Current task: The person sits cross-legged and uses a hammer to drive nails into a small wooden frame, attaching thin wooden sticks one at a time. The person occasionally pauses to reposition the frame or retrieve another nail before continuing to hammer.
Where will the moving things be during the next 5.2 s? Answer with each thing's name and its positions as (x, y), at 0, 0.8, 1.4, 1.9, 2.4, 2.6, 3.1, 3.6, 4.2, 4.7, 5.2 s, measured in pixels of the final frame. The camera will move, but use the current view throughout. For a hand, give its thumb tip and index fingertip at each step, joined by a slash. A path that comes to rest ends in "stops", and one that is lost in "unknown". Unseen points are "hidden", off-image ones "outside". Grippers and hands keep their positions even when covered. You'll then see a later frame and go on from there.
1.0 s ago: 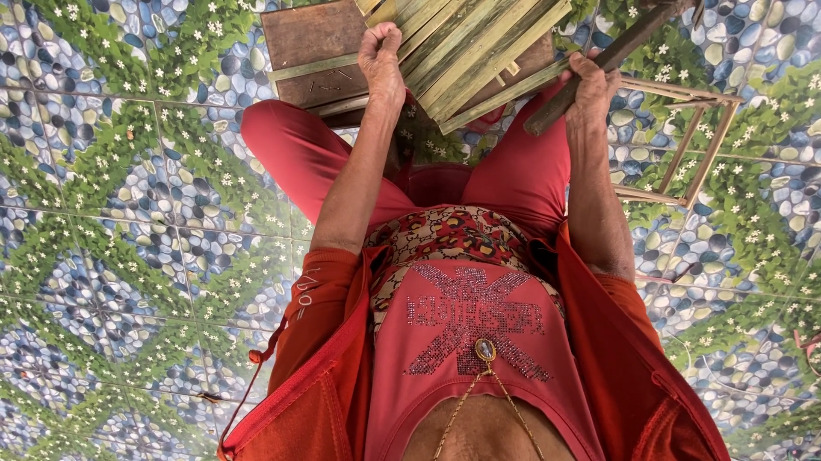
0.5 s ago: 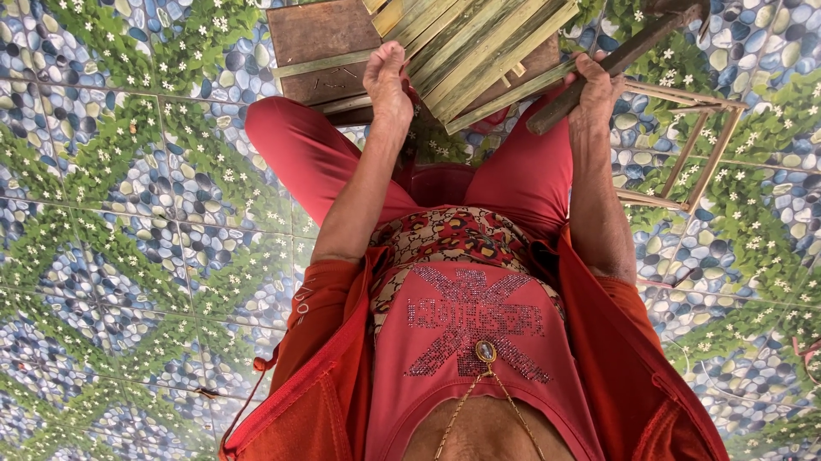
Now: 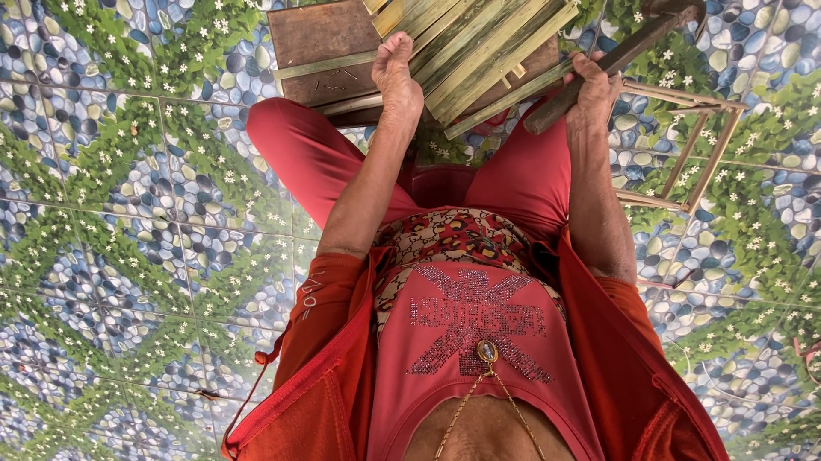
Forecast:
claw hammer with dark wooden handle: (616, 60) (610, 56) (618, 53) (612, 57) (621, 58) (636, 66) (586, 81) (597, 46) (608, 42) (598, 27) (599, 26)
thin green bamboo strip: (511, 97) (511, 97) (511, 97) (511, 97) (511, 97) (511, 97) (511, 97) (500, 88) (502, 85) (498, 78) (499, 78)
small metal nail: hidden hidden hidden (383, 62) (403, 79) hidden hidden hidden hidden hidden hidden
left hand: (409, 38)/(404, 39) (412, 48)/(405, 46) (402, 111)/(397, 116) (397, 54)/(392, 51) (393, 72)/(393, 73) (438, 90)/(437, 87) (473, 101)/(474, 101) (431, 138)/(429, 136) stops
right hand: (577, 56)/(595, 57) (575, 50)/(591, 48) (587, 42)/(600, 41) (582, 44)/(592, 43) (590, 52)/(603, 50) (595, 67)/(609, 61) (548, 103)/(556, 95) (574, 52)/(584, 46) (577, 38)/(591, 31) (568, 27)/(582, 20) (569, 25)/(585, 20)

